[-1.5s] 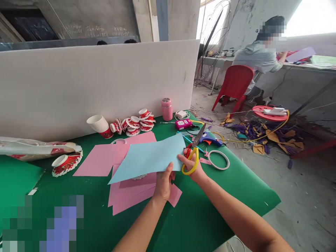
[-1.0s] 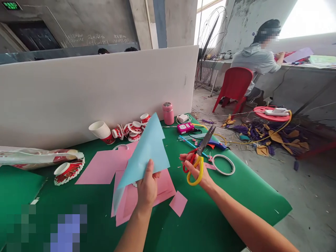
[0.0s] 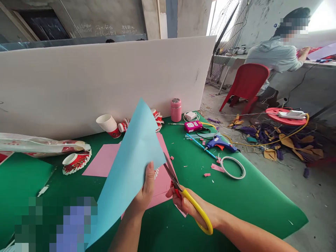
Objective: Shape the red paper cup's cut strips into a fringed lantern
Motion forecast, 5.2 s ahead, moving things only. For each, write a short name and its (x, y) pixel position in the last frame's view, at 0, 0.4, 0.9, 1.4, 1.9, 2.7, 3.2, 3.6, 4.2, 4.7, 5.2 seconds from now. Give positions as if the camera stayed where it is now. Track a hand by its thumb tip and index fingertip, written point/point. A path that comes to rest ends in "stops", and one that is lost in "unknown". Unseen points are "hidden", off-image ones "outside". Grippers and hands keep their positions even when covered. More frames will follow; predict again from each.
light blue paper sheet: (131, 161) (137, 161) (139, 160) (143, 160) (142, 160) (141, 159) (141, 160) (146, 159) stops
left hand: (151, 166)/(145, 157) (155, 166)/(150, 156) (157, 167)/(153, 158) (160, 164)/(160, 164) (161, 165)/(161, 164) (160, 166)/(157, 161) (159, 166)/(156, 162) (163, 166)/(162, 160) (164, 167)/(165, 166) (165, 167)/(165, 164) (165, 167)/(163, 163)
right hand: (183, 202)/(168, 200) (185, 198)/(168, 198) (184, 197)/(168, 197) (182, 191)/(171, 197) (183, 192)/(171, 199) (183, 193)/(180, 202) (182, 193)/(181, 202) (180, 191)/(180, 202) (183, 190)/(180, 204) (184, 193)/(181, 204) (184, 194)/(182, 204)

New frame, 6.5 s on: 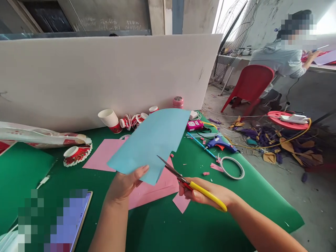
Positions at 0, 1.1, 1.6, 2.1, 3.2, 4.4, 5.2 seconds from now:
light blue paper sheet: (151, 143) (158, 153) (158, 153) (158, 152) (172, 160) (189, 140) (181, 143)
scissors with red and yellow handles: (189, 183) (190, 187) (190, 186) (190, 186) (206, 164) (233, 156) (202, 156)
left hand: (147, 161)/(146, 159) (151, 168)/(146, 173) (153, 167)/(148, 170) (154, 165)/(149, 163) (183, 166)/(170, 176) (193, 152)/(191, 157) (182, 213)/(185, 216)
right hand: (193, 195)/(183, 199) (186, 197)/(188, 203) (186, 196)/(192, 202) (191, 196)/(188, 201) (194, 164)/(198, 165) (221, 154)/(223, 157) (198, 163)/(199, 163)

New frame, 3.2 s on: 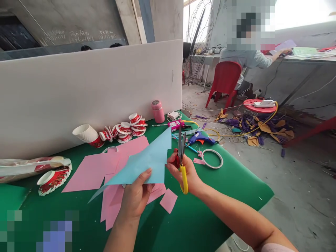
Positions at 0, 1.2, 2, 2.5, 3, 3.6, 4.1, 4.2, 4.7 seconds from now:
light blue paper sheet: (144, 165) (168, 140) (162, 144) stops
scissors with red and yellow handles: (182, 161) (207, 148) (185, 153) (179, 155) stops
left hand: (153, 168)/(143, 180) (173, 152)/(173, 156) (167, 213)/(170, 215) (161, 216)/(164, 219) (165, 217)/(168, 216) (164, 216)/(168, 214) (165, 215)/(168, 214) (165, 215)/(168, 215) (163, 211)/(161, 208)
right hand: (165, 164)/(171, 164) (193, 149)/(197, 151) (179, 161)/(181, 161) (176, 159)/(177, 152) (170, 199)/(166, 193) (169, 202)/(165, 192) (170, 205)/(164, 198) (168, 207)/(164, 199) (165, 206)/(159, 203)

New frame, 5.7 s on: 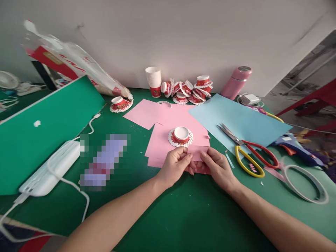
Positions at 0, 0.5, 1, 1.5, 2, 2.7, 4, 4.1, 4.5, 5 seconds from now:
small pink paper square: (197, 153) (196, 156) (195, 157) (197, 159) (198, 160) (202, 155) (190, 158) stops
left hand: (199, 153)/(195, 159) (199, 156)/(201, 159) (199, 156)/(199, 156) (200, 159)/(200, 157) (200, 160)/(201, 159) (200, 164)/(201, 154) (198, 159)/(196, 159) stops
right hand: (200, 153)/(201, 160) (203, 153)/(198, 155) (203, 155)/(199, 152) (205, 156)/(202, 157) (206, 155)/(202, 155) (210, 148)/(207, 155) (202, 158)/(200, 161) (201, 159)/(200, 162) stops

